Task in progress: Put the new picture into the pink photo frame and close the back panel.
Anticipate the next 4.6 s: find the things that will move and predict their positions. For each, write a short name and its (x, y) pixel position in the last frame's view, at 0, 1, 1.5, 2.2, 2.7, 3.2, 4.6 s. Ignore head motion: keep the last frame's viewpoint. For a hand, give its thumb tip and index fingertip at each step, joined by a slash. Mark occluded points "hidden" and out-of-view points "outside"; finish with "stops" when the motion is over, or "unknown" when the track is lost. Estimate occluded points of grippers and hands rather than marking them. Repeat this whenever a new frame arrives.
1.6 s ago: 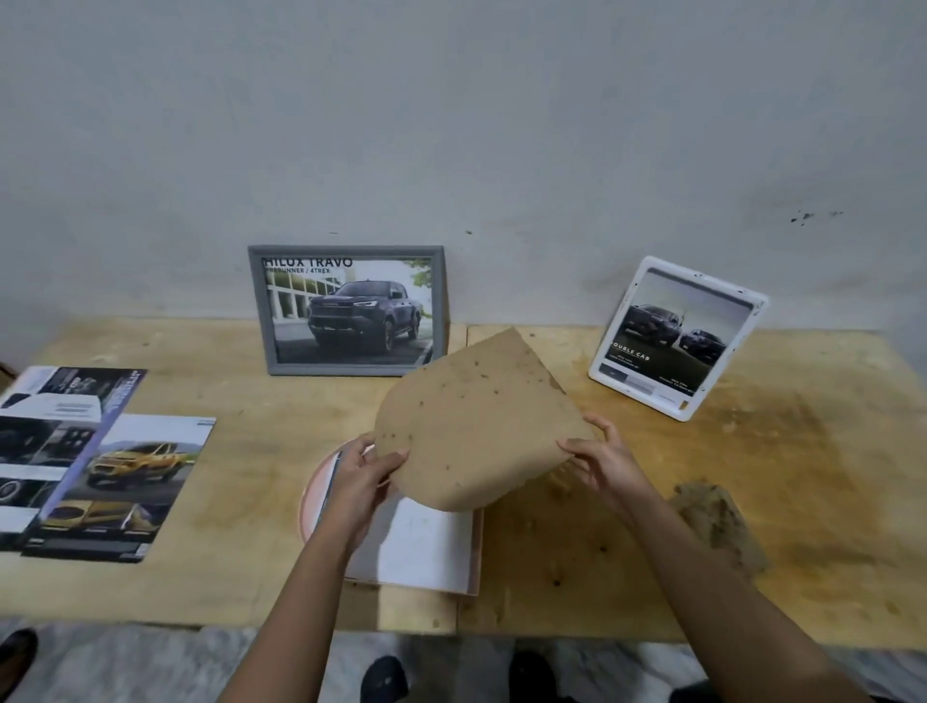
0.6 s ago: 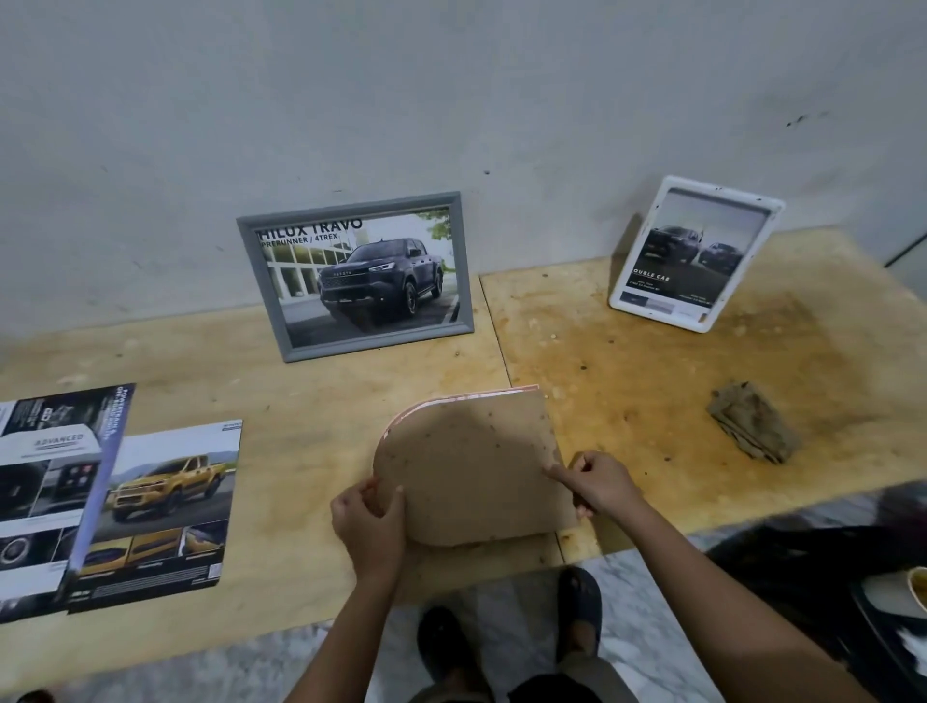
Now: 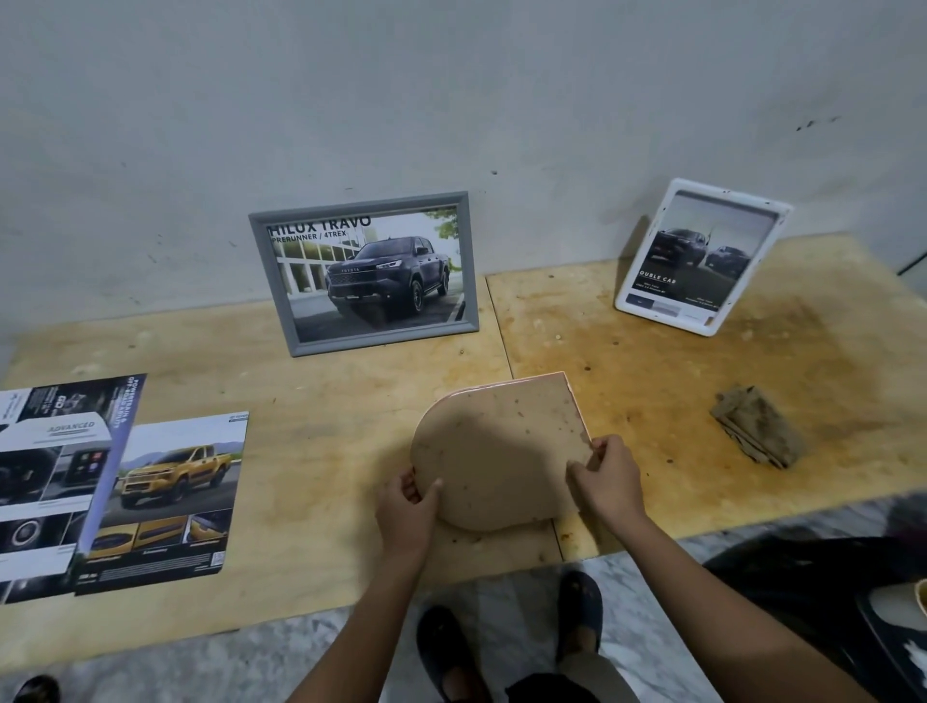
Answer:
brown arched backing board: (501, 454) (550, 431) (553, 428) (553, 428) (554, 420) (554, 421) (544, 425)
pink arched photo frame: (501, 454) (550, 431) (552, 429) (553, 429) (553, 421) (553, 422) (543, 425)
left hand: (442, 482)/(416, 471) (507, 450)/(457, 412) (512, 449)/(461, 408) (515, 451)/(458, 410) (516, 446)/(459, 406) (514, 446)/(458, 409) (543, 473)/(490, 402)
right hand: (570, 464)/(590, 450) (563, 457)/(588, 427) (553, 479)/(591, 421) (550, 463)/(588, 418) (546, 483)/(591, 414) (545, 481)/(591, 414) (567, 444)/(547, 377)

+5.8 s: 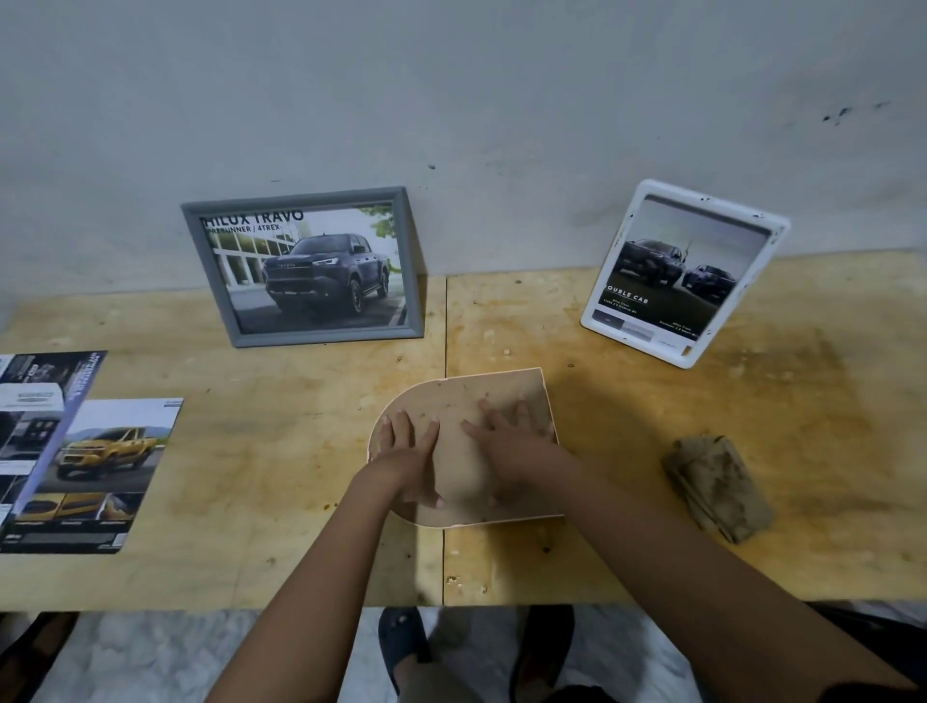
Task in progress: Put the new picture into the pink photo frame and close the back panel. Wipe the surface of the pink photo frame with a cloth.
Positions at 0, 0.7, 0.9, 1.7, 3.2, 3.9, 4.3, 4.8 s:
brown arched backing board: (466, 448) (476, 458) (491, 416) hidden hidden hidden hidden hidden
pink arched photo frame: (466, 448) (476, 457) (490, 414) (520, 455) (532, 458) (528, 456) (530, 455) (532, 464)
brown cloth: (718, 487) (718, 487) (718, 487) (718, 487) (643, 398) (663, 468) (664, 407) (543, 424)
left hand: (441, 498)/(433, 417) (408, 467)/(364, 437) (418, 434)/(377, 395) (431, 481)/(427, 459) (435, 487)/(437, 461) (431, 486)/(428, 460) (433, 485)/(431, 461) (453, 511)/(440, 501)
right hand: (493, 495)/(461, 419) (527, 469)/(547, 440) (555, 425)/(583, 391) (616, 471)/(602, 451) (674, 399)/(662, 390) (657, 456)/(654, 457) (668, 412)/(632, 388) (531, 417)/(530, 402)

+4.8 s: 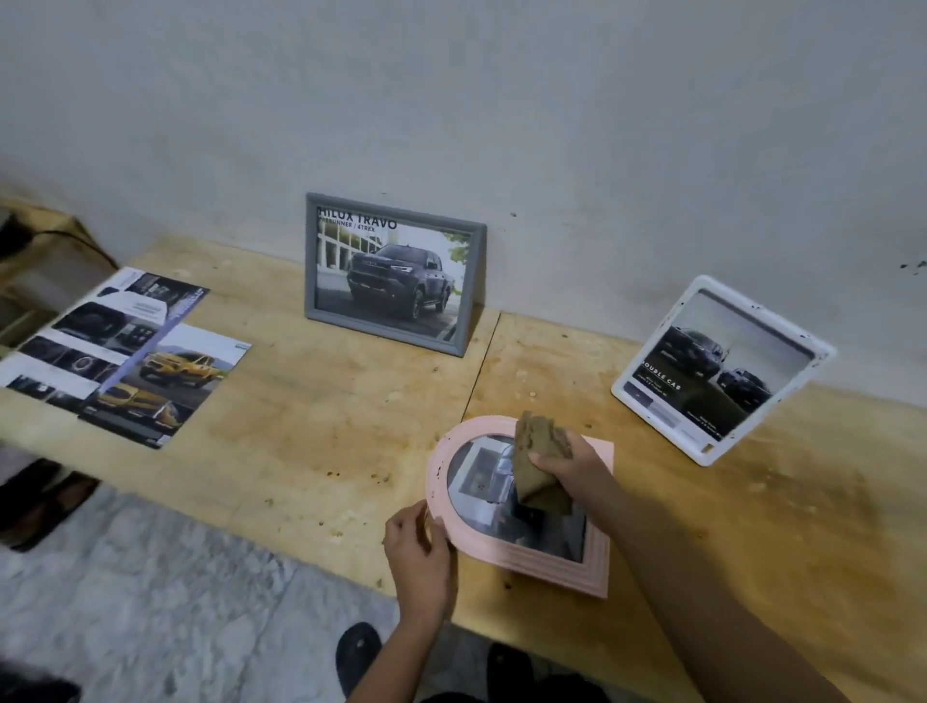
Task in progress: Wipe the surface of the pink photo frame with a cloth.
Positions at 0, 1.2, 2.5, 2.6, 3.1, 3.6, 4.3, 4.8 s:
pink arched photo frame: (521, 500) (529, 496) (528, 494) (526, 493) (522, 494) (520, 491) (517, 481) (512, 481)
brown cloth: (540, 462) (441, 455) (454, 433) (465, 425) (520, 429) (559, 433) (557, 424) (577, 444)
left hand: (435, 514)/(427, 503) (440, 520)/(431, 502) (445, 492)/(426, 457) (443, 492)/(424, 458) (440, 495)/(421, 459) (445, 490)/(424, 457) (464, 543)/(455, 435) (464, 540)/(450, 433)
right hand: (530, 452)/(534, 439) (460, 469)/(438, 454) (474, 441)/(442, 417) (491, 436)/(458, 411) (546, 440)/(514, 411) (551, 457)/(557, 425) (550, 441)/(575, 411) (571, 466)/(599, 442)

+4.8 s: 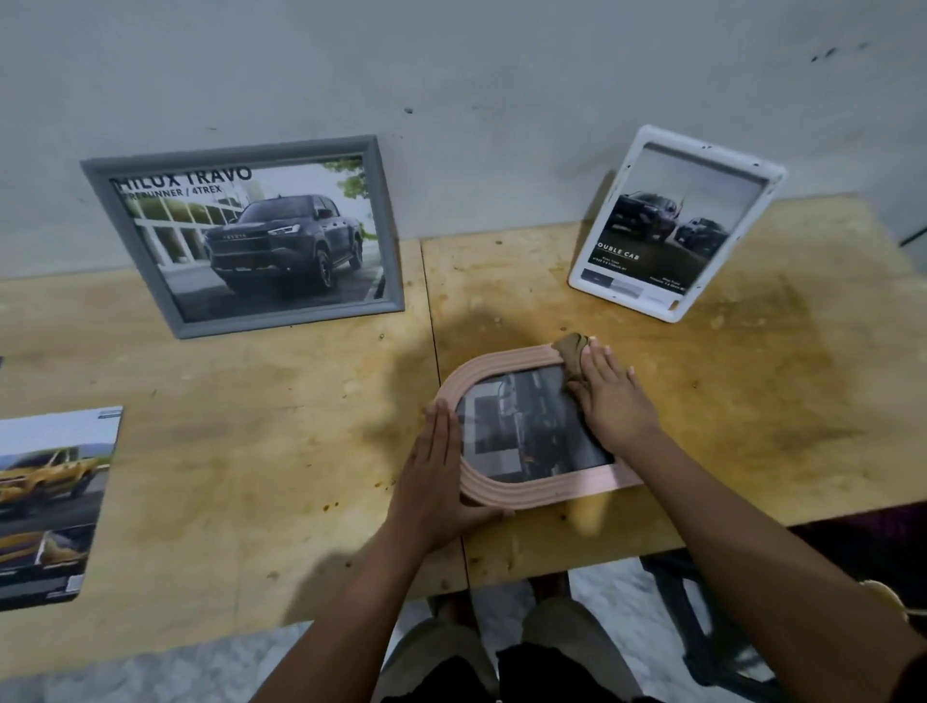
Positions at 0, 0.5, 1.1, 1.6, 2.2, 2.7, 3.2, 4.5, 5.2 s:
pink arched photo frame: (535, 425) (529, 423) (552, 418) (557, 413) (560, 416) (556, 420) (560, 415) stops
brown cloth: (574, 357) (600, 429) (631, 420) (612, 446) (555, 495) (643, 467) (574, 324) (592, 377) (552, 422)
left hand: (513, 504)/(448, 404) (516, 511)/(447, 406) (554, 504)/(472, 418) (535, 501)/(473, 422) (540, 507)/(478, 423) (527, 501)/(479, 422) (520, 473)/(466, 412) stops
right hand: (574, 379)/(587, 344) (606, 443)/(611, 415) (633, 432)/(645, 402) (606, 462)/(624, 428) (569, 500)/(567, 475) (675, 441)/(636, 433) (579, 313)/(568, 329) (550, 396)/(561, 355) (549, 445)/(519, 427)

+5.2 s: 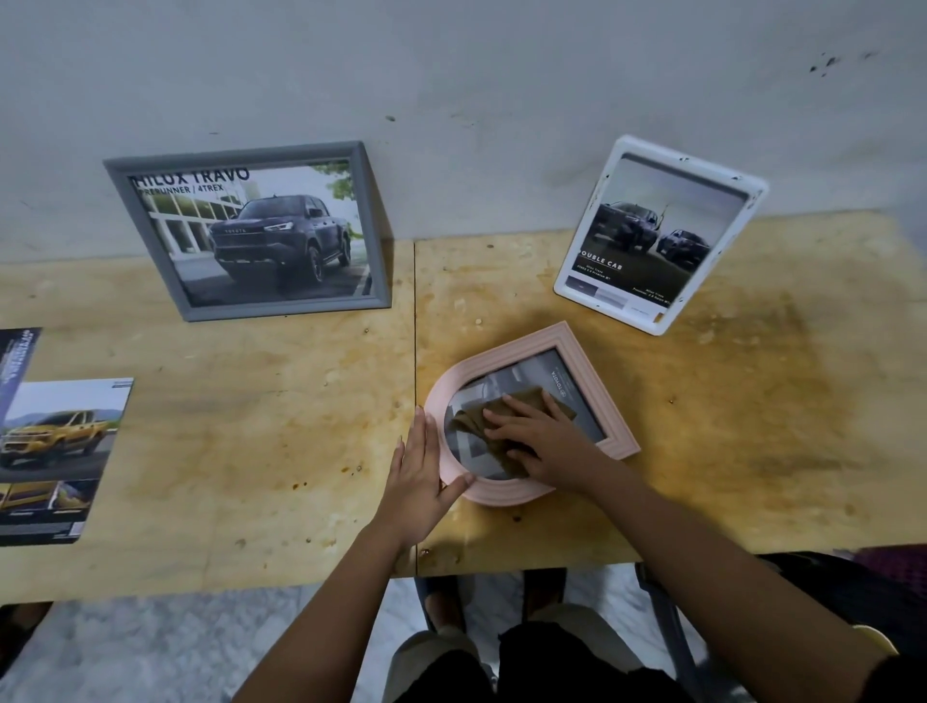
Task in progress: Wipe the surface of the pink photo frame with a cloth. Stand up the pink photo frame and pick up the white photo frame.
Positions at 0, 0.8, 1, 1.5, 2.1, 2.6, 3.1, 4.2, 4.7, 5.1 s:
pink arched photo frame: (524, 416) (527, 417) (527, 416) (524, 417) (524, 419) (521, 426) (465, 371) (459, 245) (458, 218) (456, 215)
brown cloth: (507, 423) (526, 408) (516, 406) (506, 398) (696, 418) stops
left hand: (474, 474)/(429, 414) (480, 474)/(431, 414) (472, 470)/(429, 412) (472, 475)/(426, 413) (464, 472)/(415, 424) (452, 462)/(415, 429) (357, 337)/(397, 324) (383, 152)/(394, 179) (399, 144)/(397, 132) (394, 144)/(378, 126)
right hand: (509, 447)/(483, 427) (532, 422)/(526, 396) (520, 420)/(516, 399) (521, 387)/(514, 378) (663, 439)/(685, 405) (593, 434)/(614, 407) (519, 425)/(528, 396) (503, 315)/(524, 272) (496, 288)/(515, 268) (506, 286)/(531, 263)

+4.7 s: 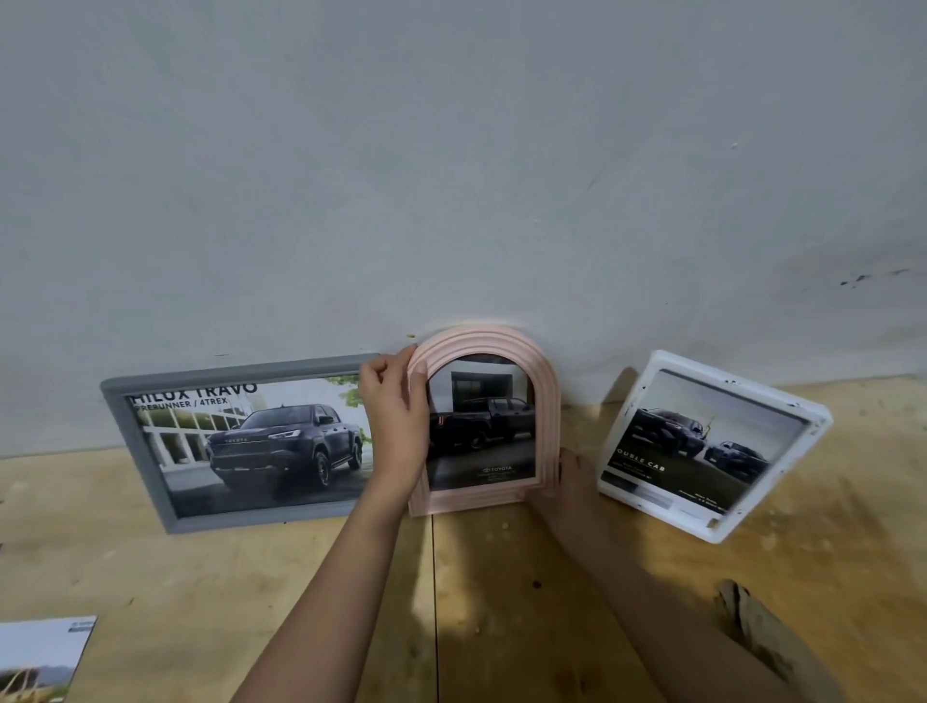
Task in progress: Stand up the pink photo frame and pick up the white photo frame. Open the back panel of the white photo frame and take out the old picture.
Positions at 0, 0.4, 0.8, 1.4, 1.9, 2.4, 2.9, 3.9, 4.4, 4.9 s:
white photo frame: (705, 445) (705, 445) (685, 451) (692, 445) (694, 477) (556, 613) (524, 662) (531, 685) (530, 682) (528, 679)
left hand: (419, 363)/(416, 345) (415, 368)/(397, 344) (593, 399)/(591, 374) (672, 352)/(656, 356) (653, 387)/(653, 396) (470, 531)/(484, 516) (434, 586)/(444, 561) outside outside outside
right hand: (523, 487)/(542, 460) (536, 491)/(560, 459) (702, 570)/(699, 560) (734, 525)/(720, 505) (751, 573)/(741, 565) outside/(643, 695) outside (494, 698)/(438, 587) (486, 667)/(432, 578) (462, 618)/(428, 578)

